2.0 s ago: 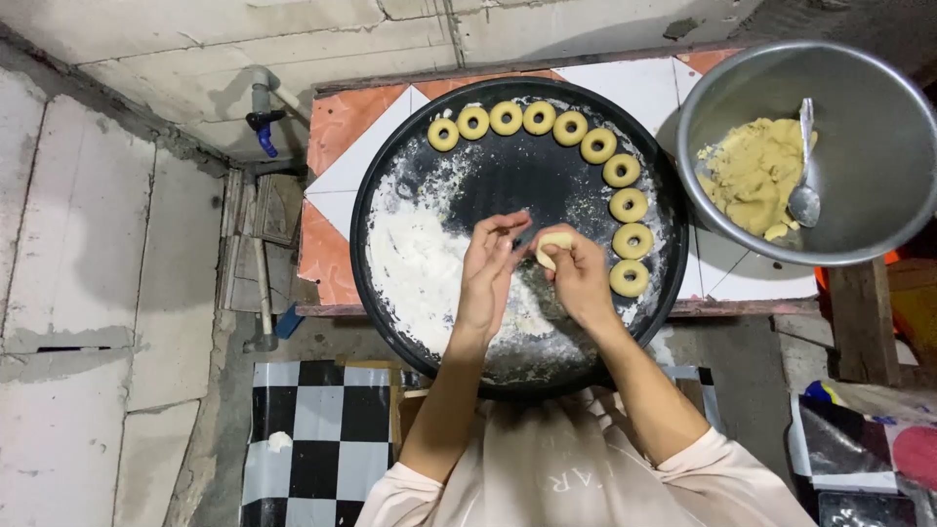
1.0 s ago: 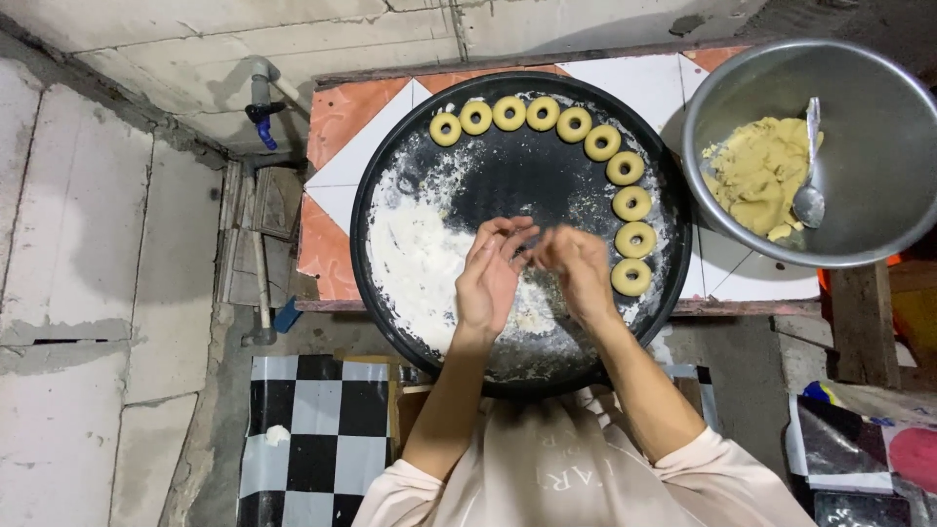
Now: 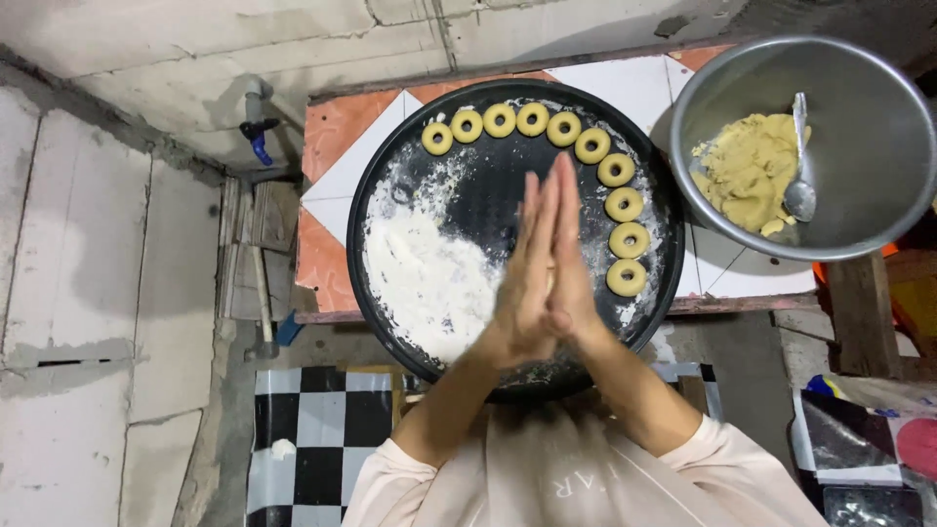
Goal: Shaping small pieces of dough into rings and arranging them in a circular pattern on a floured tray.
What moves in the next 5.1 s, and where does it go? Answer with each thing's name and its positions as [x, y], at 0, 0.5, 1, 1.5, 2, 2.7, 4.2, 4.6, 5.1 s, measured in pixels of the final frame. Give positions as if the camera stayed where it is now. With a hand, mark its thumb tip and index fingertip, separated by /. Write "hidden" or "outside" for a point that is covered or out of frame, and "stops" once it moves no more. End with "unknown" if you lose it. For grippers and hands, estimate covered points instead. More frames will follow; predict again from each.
small piece of pale yellow dough: [550, 278] [550, 275] [550, 271] [549, 267] [514, 268] [550, 314] [535, 267] [530, 272] [550, 269]
left hand: [569, 324]/[547, 190] [580, 296]/[557, 187] [520, 228]/[519, 130] [550, 235]/[539, 108] [522, 218]/[495, 121] [596, 284]/[536, 126] [523, 325]/[521, 142] [522, 334]/[492, 133] [573, 350]/[523, 147]
right hand: [573, 290]/[573, 172] [605, 200]/[583, 116] [528, 295]/[513, 172] [577, 202]/[573, 104] [532, 268]/[529, 162] [574, 361]/[557, 194] [614, 330]/[611, 195] [611, 258]/[591, 141] [579, 221]/[567, 118]

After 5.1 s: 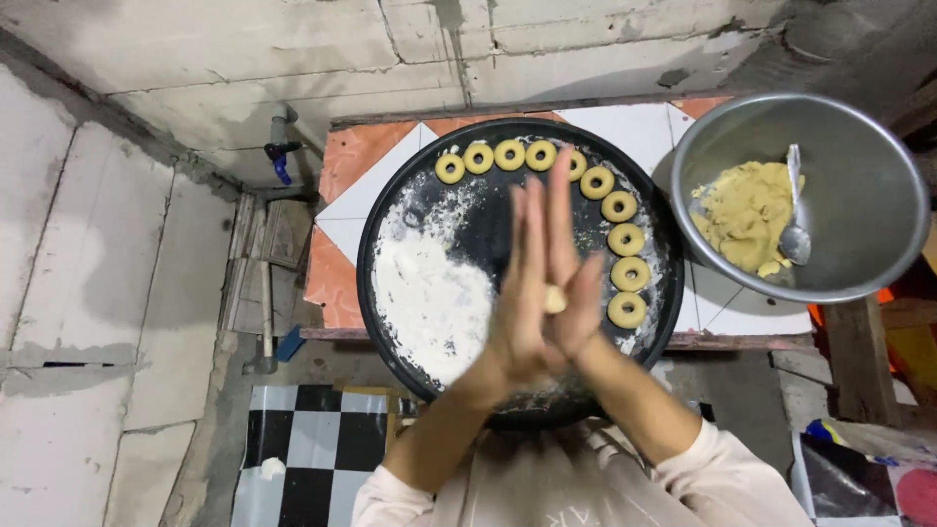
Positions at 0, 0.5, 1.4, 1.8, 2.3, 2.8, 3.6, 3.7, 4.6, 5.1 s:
small piece of pale yellow dough: [553, 299] [532, 282] [511, 266] [516, 279] [536, 279] [527, 275] [522, 283] [522, 280] [492, 286] [509, 271]
left hand: [573, 373]/[533, 187] [540, 281]/[557, 182] [484, 250]/[518, 247] [490, 247]/[519, 257] [527, 260]/[558, 272] [529, 261]/[550, 265] [517, 262]/[536, 257] [512, 260]/[533, 253] [446, 256]/[472, 244] [483, 260]/[521, 255]
right hand: [581, 256]/[572, 163] [625, 198]/[636, 132] [582, 247]/[571, 232] [517, 293]/[535, 257] [534, 286]/[520, 306] [533, 289]/[517, 294] [531, 293]/[520, 311] [530, 287]/[518, 305] [510, 314]/[524, 274] [508, 280]/[504, 264]

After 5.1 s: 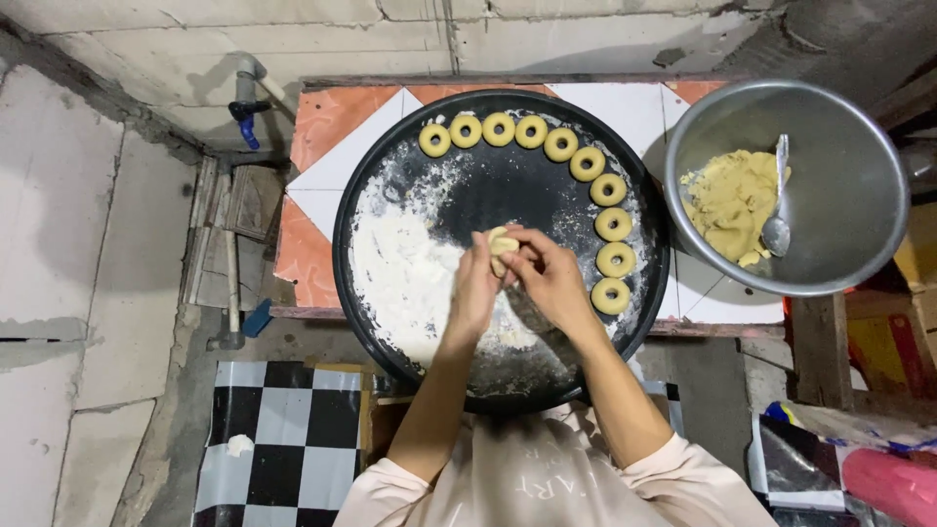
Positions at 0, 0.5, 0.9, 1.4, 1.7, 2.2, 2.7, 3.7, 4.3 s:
small piece of pale yellow dough: [501, 249] [490, 252] [495, 252] [522, 259] [520, 259] [507, 248] [480, 251] [486, 253] [462, 268]
left hand: [473, 236]/[513, 232] [483, 237]/[510, 248] [503, 238]/[522, 248] [518, 246]/[549, 247] [522, 245]/[541, 247] [513, 238]/[527, 234] [448, 229]/[476, 221] [463, 239]/[506, 246] [422, 243]/[469, 270]
right hand: [500, 258]/[496, 241] [524, 247]/[525, 233] [512, 251]/[501, 246] [522, 246]/[509, 271] [512, 254]/[507, 277] [512, 260]/[504, 260] [501, 277]/[499, 256] [537, 247]/[533, 240] [535, 248]/[530, 243]

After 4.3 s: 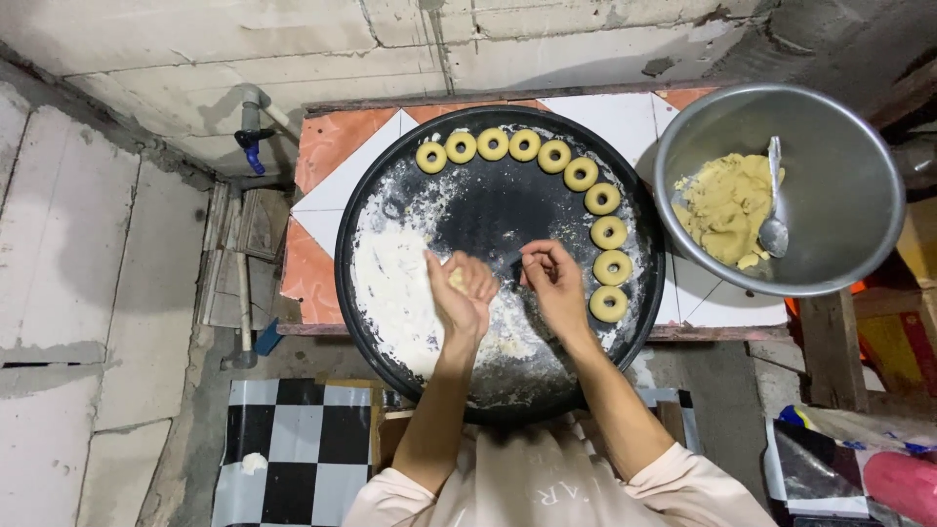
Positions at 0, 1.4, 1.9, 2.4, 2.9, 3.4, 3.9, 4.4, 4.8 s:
small piece of pale yellow dough: [458, 280] [535, 252] [544, 257] [550, 267] [530, 273] [466, 286] [478, 275] [529, 264] [516, 300]
left hand: [419, 257]/[465, 281] [471, 245]/[485, 236] [482, 249]/[491, 235] [497, 249]/[498, 239] [550, 282]/[535, 233] [438, 263]/[475, 296] [483, 269]/[455, 247] [483, 269]/[486, 221] [459, 257]/[477, 208]
right hand: [529, 257]/[524, 252] [546, 247]/[530, 231] [539, 257]/[533, 240] [560, 236]/[566, 219] [576, 238]/[540, 203] [556, 239]/[523, 229] [512, 265]/[508, 251] [547, 248]/[524, 247] [525, 266]/[531, 239]

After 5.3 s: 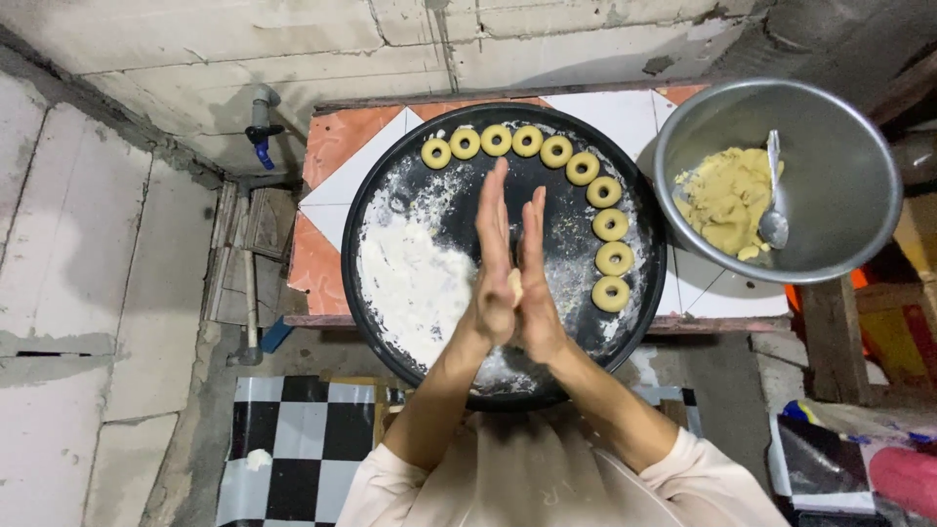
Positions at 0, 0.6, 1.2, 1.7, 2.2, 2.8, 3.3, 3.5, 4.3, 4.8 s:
small piece of pale yellow dough: [514, 285] hidden hidden [528, 274] [533, 283] [517, 316] [558, 290] [499, 307] [508, 314] [494, 270]
left hand: [500, 290]/[489, 171] [515, 285]/[501, 171] [515, 261]/[508, 166] [511, 283]/[497, 175] [514, 329]/[512, 178] [490, 303]/[491, 173] [558, 350]/[539, 211] [473, 273]/[477, 172] [481, 291]/[505, 197] [476, 256]/[509, 264]
right hand: [524, 256]/[531, 223] [532, 256]/[538, 214] [539, 245]/[548, 187] [547, 233]/[556, 162] [556, 253]/[567, 164] [598, 251]/[616, 153] [616, 223]/[600, 155] [527, 355]/[541, 244] [586, 241]/[609, 161] [552, 258]/[527, 241]

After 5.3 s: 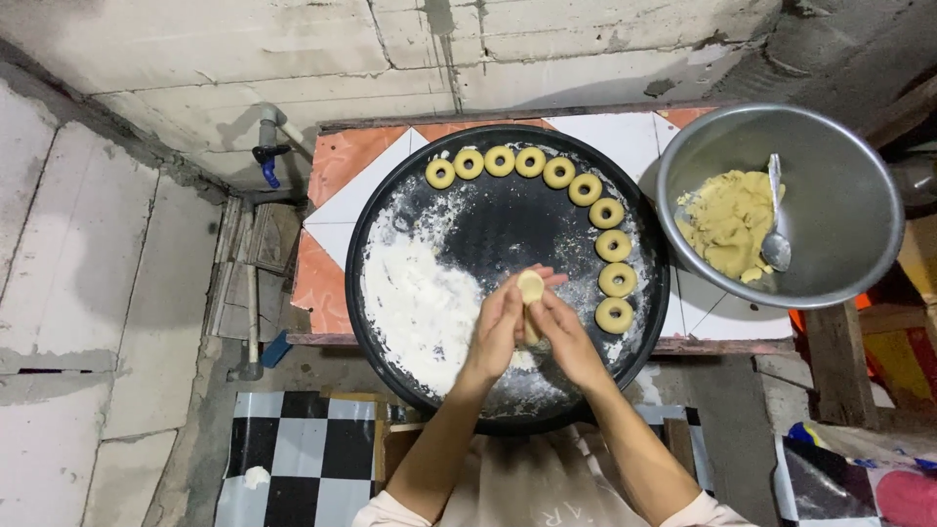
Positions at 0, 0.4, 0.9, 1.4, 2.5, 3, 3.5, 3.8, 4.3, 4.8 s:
small piece of pale yellow dough: [530, 294] [518, 287] [515, 301] [512, 291] [488, 284] [530, 248] [515, 238] [511, 228] [505, 221] [515, 230]
left hand: [521, 283]/[561, 284] [522, 280]/[539, 270] [500, 271]/[517, 260] [525, 300]/[525, 271] [469, 258]/[481, 269] [495, 215]/[491, 212] [491, 208]/[492, 202] [494, 208]/[494, 200] [489, 205]/[489, 197] [496, 208]/[497, 201]
right hand: [532, 306]/[513, 294] [523, 297]/[509, 310] [522, 327]/[521, 280] [556, 286]/[544, 260] [512, 315]/[504, 278] [537, 249]/[529, 240] [523, 261]/[518, 253] [528, 224]/[526, 196] [516, 230]/[508, 218] [536, 218]/[531, 209]

